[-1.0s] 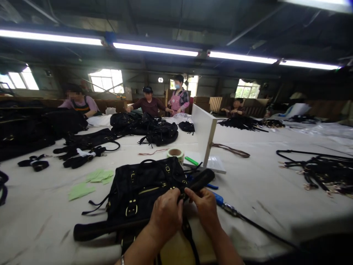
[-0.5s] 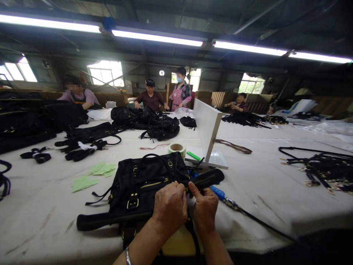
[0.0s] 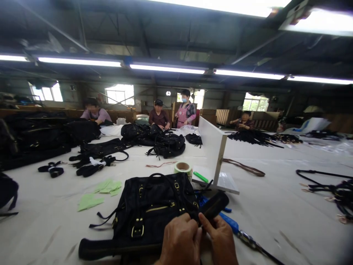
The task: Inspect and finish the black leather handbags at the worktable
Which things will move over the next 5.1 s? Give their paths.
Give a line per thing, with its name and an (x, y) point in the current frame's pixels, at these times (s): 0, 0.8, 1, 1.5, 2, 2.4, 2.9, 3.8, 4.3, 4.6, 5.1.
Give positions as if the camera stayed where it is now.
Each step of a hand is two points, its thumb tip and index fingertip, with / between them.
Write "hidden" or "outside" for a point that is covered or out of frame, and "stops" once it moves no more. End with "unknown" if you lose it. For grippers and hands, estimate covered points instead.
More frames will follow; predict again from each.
left hand: (194, 228)/(196, 235) (198, 227)/(197, 220) (196, 227)/(198, 219) (198, 232)/(199, 221) (199, 228)/(199, 219) (202, 219)/(200, 211) (199, 211)/(200, 210) (201, 208)/(201, 208) (203, 207)/(203, 202) stops

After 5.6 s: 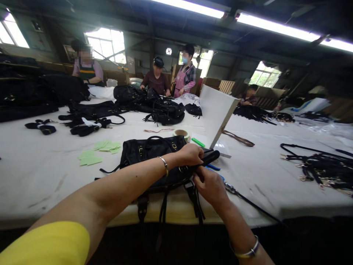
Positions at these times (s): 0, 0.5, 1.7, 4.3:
left hand: (201, 163)/(200, 161) (201, 163)/(200, 162) (181, 183)/(183, 174) (175, 179)/(175, 178)

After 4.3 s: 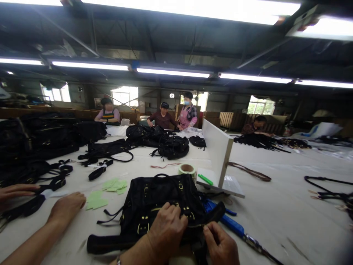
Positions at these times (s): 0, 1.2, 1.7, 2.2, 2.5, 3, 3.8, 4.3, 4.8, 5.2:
left hand: (182, 227)/(183, 225) (207, 230)/(202, 216) (205, 229)/(209, 218) (210, 220)/(205, 215) (205, 213)/(205, 212) (208, 211)/(207, 208) (205, 214)/(206, 211) (201, 202)/(200, 199) (156, 239)/(162, 233) (154, 247)/(161, 233)

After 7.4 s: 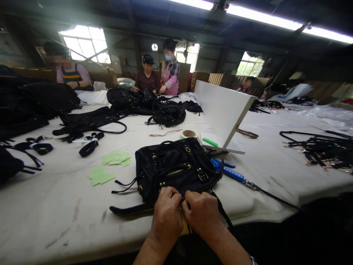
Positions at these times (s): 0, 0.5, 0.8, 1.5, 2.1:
left hand: (176, 202)/(183, 204) (177, 201)/(182, 206) (177, 201)/(184, 204) (176, 202)/(184, 201) (180, 200)/(183, 193)
right hand: (188, 198)/(188, 204) (188, 198)/(189, 204) (189, 196)/(190, 202) (181, 177)/(179, 164) (176, 166)/(172, 158)

